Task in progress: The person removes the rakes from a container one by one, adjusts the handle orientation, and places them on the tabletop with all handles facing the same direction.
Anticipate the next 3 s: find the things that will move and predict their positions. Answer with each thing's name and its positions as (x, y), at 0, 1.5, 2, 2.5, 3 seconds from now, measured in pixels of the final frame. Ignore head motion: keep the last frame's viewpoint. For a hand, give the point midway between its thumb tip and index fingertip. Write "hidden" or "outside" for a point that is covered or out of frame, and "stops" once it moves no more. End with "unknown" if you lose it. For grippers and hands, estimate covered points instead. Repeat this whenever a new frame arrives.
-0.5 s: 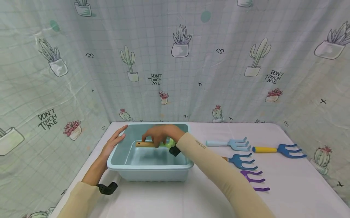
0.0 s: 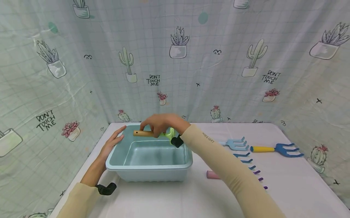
green rake with wooden handle: (157, 134) (210, 121) (233, 129) (256, 140) (273, 150)
right hand: (146, 135) (196, 122) (222, 129) (243, 141) (259, 150)

